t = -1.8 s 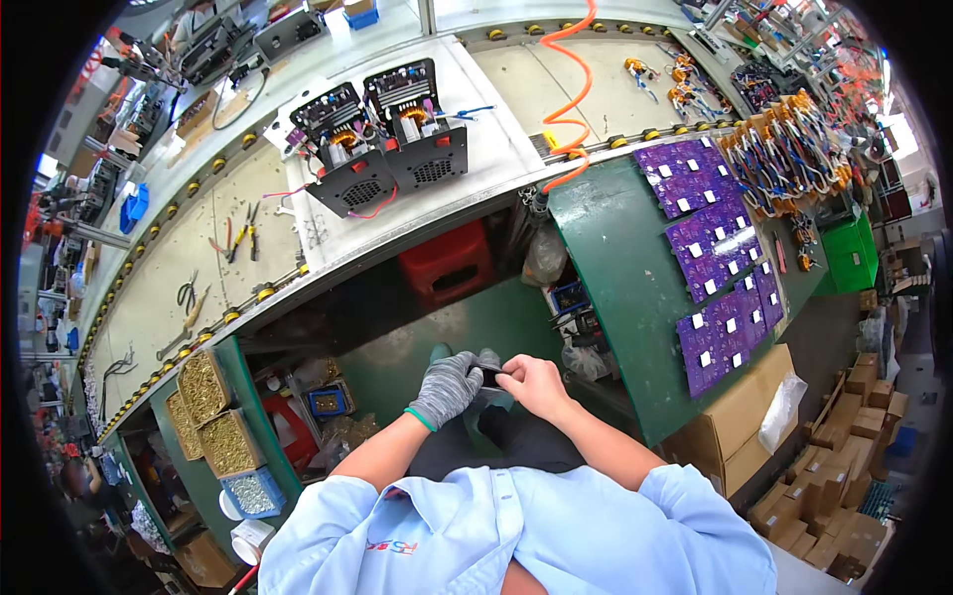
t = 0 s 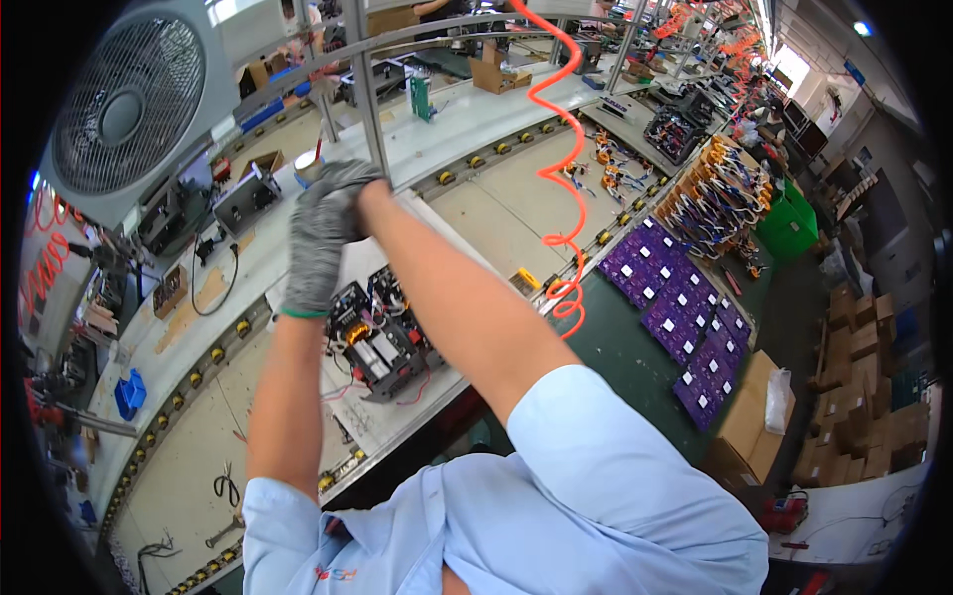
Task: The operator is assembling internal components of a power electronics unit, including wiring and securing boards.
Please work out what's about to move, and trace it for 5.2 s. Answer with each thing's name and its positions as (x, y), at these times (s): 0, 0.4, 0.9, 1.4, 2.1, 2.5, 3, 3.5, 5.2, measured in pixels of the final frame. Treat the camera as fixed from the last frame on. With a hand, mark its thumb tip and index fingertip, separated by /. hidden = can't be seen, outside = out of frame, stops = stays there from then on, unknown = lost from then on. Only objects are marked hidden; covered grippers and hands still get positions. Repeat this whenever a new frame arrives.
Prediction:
black electronics chassis with copper coil and wires: (372, 345) (372, 345) (372, 345) (372, 345) (372, 345) (372, 345) (372, 345) (372, 345) (316, 414)
black electronics chassis with copper coil and wires: (412, 320) (412, 320) (412, 320) (412, 320) (412, 320) (412, 320) (412, 320) (412, 320) (384, 333)
left hand: (344, 187)/(356, 169) (365, 197)/(370, 189) (343, 221)/(333, 201) (269, 229)/(270, 237) (266, 223)/(258, 224) (318, 240)/(308, 240) (318, 238)/(328, 248) (346, 246)/(330, 242) (351, 455)/(337, 444)
right hand: (312, 217)/(301, 195) (290, 179)/(289, 192) (331, 159)/(325, 164) (312, 164)/(280, 170) (264, 238)/(264, 200) (301, 270)/(298, 249) (281, 241)/(290, 230) (306, 212)/(308, 232) (425, 366)/(420, 367)

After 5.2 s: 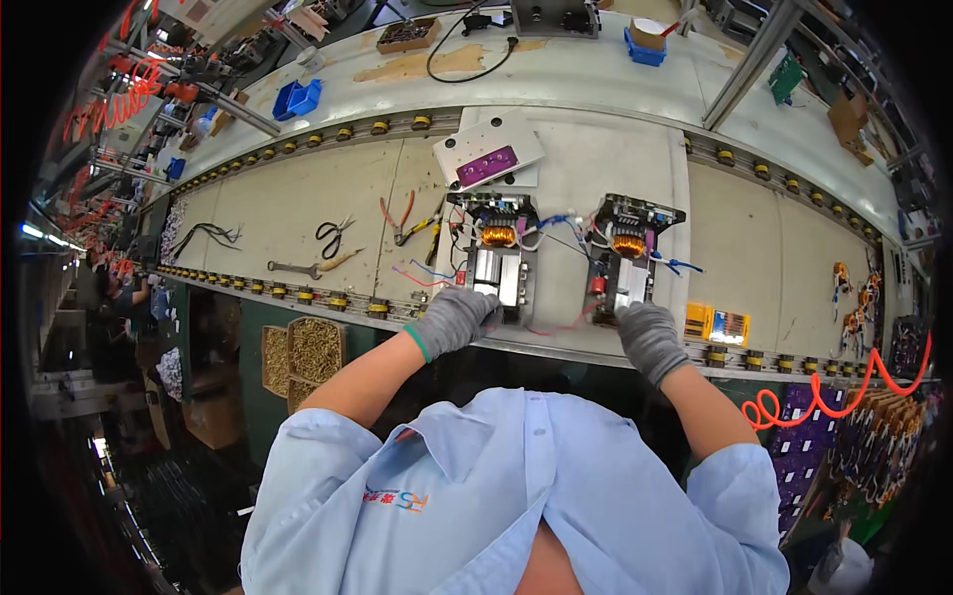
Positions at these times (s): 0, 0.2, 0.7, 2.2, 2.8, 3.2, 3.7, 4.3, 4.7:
black electronics chassis with copper coil and wires: (497, 259) (501, 261) (498, 260) (506, 257) (486, 259) (494, 300) (480, 319) stops
metal plate with purple circuit board: (488, 155) (488, 155) (488, 155) (381, 145) (375, 205) (443, 229) (447, 231) (474, 221) (487, 248)
left hand: (492, 328)/(490, 306) (450, 289)/(433, 278) (465, 246)/(467, 250) (357, 138)/(369, 139) (348, 209)/(364, 206) (419, 228)/(430, 221) (429, 231)/(431, 224) (447, 235)/(457, 233) (468, 263)/(471, 260)
right hand: (628, 327)/(623, 321) (636, 332)/(639, 327) (500, 334)/(502, 306) (499, 309)/(505, 306) (504, 283)/(503, 283) (506, 282)/(496, 267) (515, 266)/(494, 266) (521, 285)/(522, 277) (551, 359)/(565, 365)

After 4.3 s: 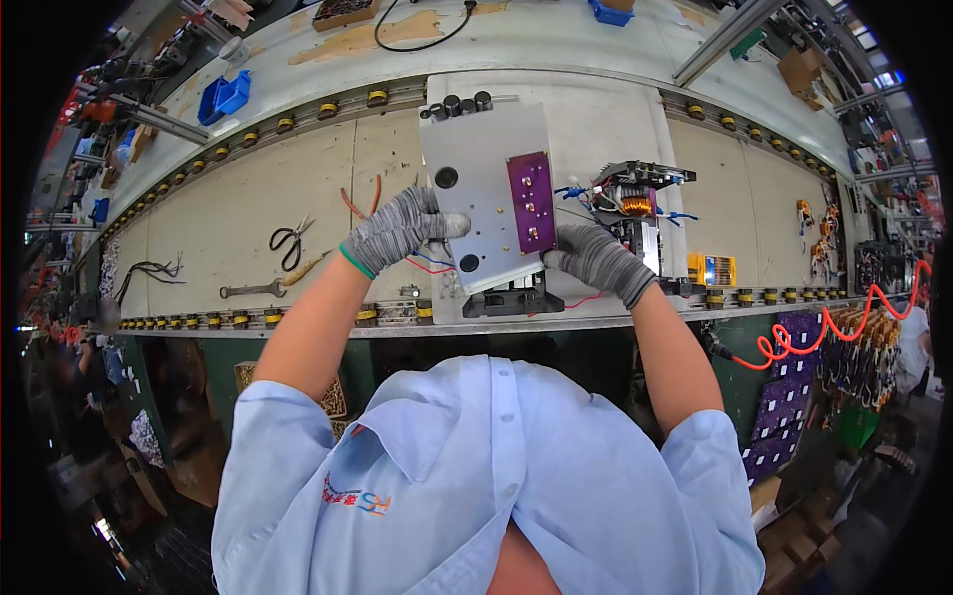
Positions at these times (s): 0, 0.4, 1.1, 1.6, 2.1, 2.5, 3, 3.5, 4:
metal plate with purple circuit board: (493, 198) (507, 227) (515, 240) (518, 252) (509, 256) (482, 250) stops
left hand: (470, 217)/(468, 214) (483, 246)/(478, 243) (463, 256)/(470, 239) (528, 173)/(518, 164) (525, 182)/(514, 173) (432, 234)/(429, 234) (452, 270)/(465, 268) (445, 282)/(460, 274) (450, 284)/(460, 276)
right hand: (547, 261)/(541, 251) (584, 332)/(595, 334) (559, 185)/(557, 180) (550, 193)/(553, 193) (535, 201)/(547, 201) (550, 263)/(551, 247) (461, 262)/(461, 245) (418, 265)/(418, 248) (446, 273)/(451, 265)

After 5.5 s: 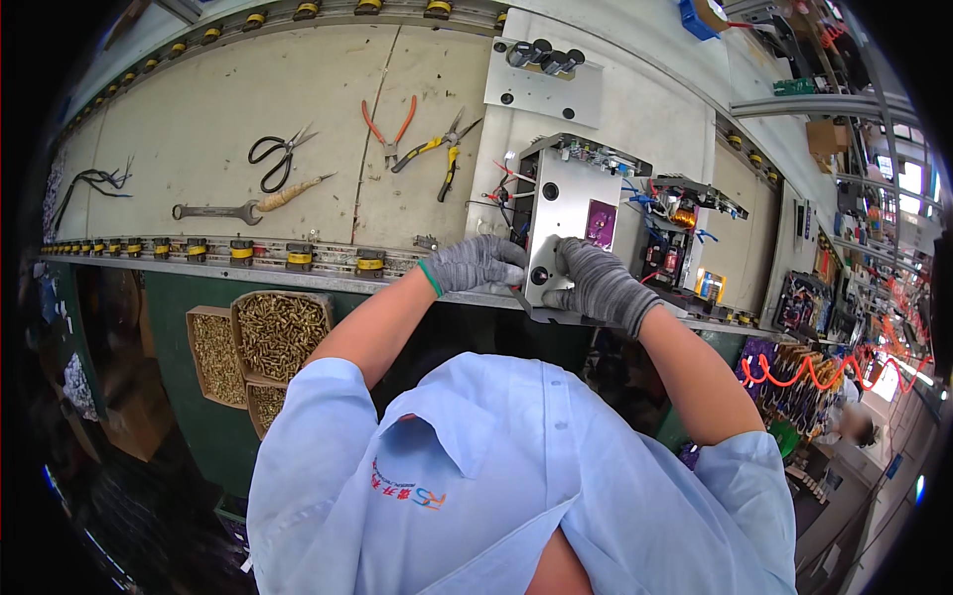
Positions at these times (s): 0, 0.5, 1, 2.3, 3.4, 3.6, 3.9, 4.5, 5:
left hand: (522, 280)/(529, 276) (524, 266)/(527, 260) (521, 210)/(509, 234) (535, 195)/(539, 200) (496, 158)/(511, 176) (512, 177)/(518, 183) (527, 178)/(529, 189) (568, 185)/(544, 197) (511, 174)/(506, 170)
right hand: (550, 300)/(564, 260) (539, 286)/(559, 263) (587, 283)/(593, 283) (548, 240)/(570, 223) (564, 180)/(570, 195) (605, 190)/(607, 213) (575, 205)/(570, 218) (539, 231)/(553, 228) (545, 196)/(554, 186)

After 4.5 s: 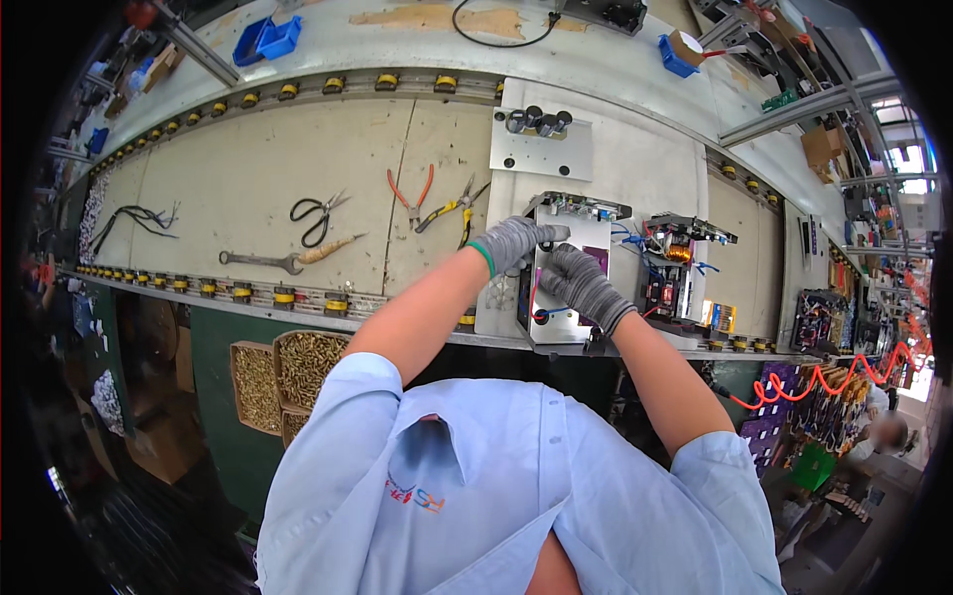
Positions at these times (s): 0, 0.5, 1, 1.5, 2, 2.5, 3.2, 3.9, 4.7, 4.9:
left hand: (561, 234)/(544, 247) (514, 230)/(511, 226) (520, 245)/(518, 252) (513, 246)/(519, 258) (526, 241)/(519, 236) (463, 185)/(474, 191) (533, 250)/(535, 243) (564, 245)/(541, 241) (549, 293)/(538, 271) (566, 326)/(560, 287)
right hand: (541, 278)/(554, 274) (544, 247)/(552, 237) (588, 222)/(587, 220) (556, 259)/(562, 252) (566, 267)/(567, 258) (568, 265)/(572, 257) (561, 284)/(561, 269) (553, 281)/(553, 267) (570, 259)/(562, 254) (571, 262)/(564, 256)

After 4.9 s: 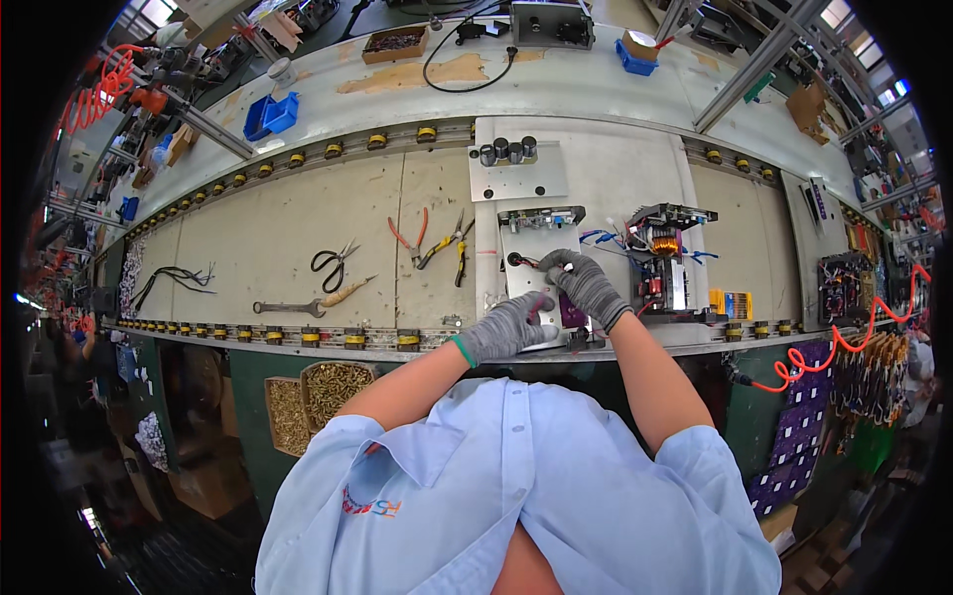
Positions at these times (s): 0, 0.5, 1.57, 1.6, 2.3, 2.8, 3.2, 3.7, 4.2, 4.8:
black electronics chassis with copper coil and wires: (664, 263) (664, 263) (670, 263) (666, 262) (648, 268) (666, 267) (665, 274) (667, 270) (678, 311) (678, 311)
metal plate with purple circuit board: (542, 280) (543, 284) (555, 262) stops
metal plate with purple circuit board: (518, 171) (518, 171) (518, 171) (518, 171) (518, 171) (522, 172) (511, 174) (572, 112) (666, 231) (656, 241)
left hand: (550, 331)/(543, 298) (520, 279)/(514, 279) (576, 284)/(569, 273) (593, 299)/(584, 287) (598, 264)/(597, 253) (547, 195)/(539, 184) (510, 193)/(517, 184) (605, 114)/(590, 101) (678, 204)/(668, 216) (665, 223)/(646, 223)
right hand: (551, 273)/(543, 268) (548, 344)/(550, 304) (685, 293)/(683, 287) (680, 293)/(677, 286) (674, 307)/(676, 307) (692, 300)/(693, 299) (703, 297)/(703, 296) (696, 283)/(694, 281) (708, 296)/(696, 285) (708, 300)/(695, 290)

